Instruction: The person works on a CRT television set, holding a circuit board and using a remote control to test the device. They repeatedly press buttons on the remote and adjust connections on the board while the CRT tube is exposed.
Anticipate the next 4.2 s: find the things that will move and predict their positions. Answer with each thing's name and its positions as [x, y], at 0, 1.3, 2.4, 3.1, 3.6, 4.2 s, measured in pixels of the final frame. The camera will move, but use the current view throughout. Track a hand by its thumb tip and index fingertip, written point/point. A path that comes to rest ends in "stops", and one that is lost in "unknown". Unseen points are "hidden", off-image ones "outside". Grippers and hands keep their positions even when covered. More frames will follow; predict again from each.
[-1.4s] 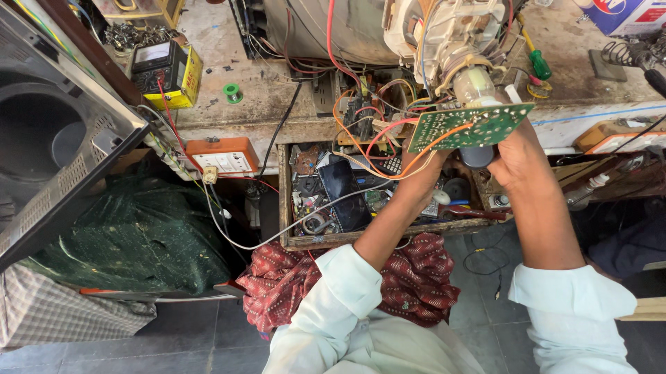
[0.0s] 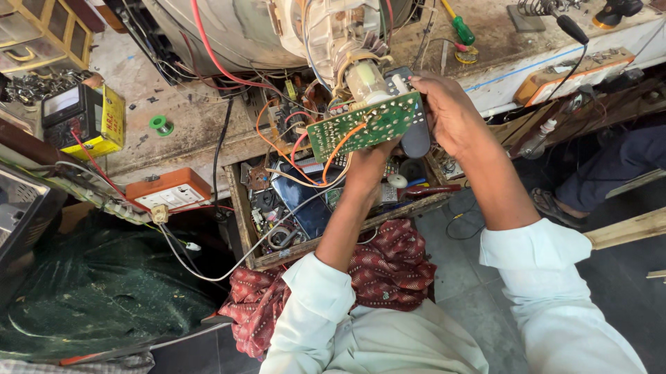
dark grey remote control: [413, 130] [458, 83] [453, 88] [455, 115] [441, 152] [312, 212]
left hand: [398, 132]/[396, 122] [393, 130]/[397, 120] [397, 131]/[400, 124] [395, 133]/[401, 127] [388, 165]/[385, 151] [289, 205]/[288, 199]
right hand: [417, 82]/[411, 84] [422, 60]/[423, 51] [435, 67]/[417, 59] [452, 94]/[437, 73] [447, 151]/[439, 115] [358, 194]/[349, 187]

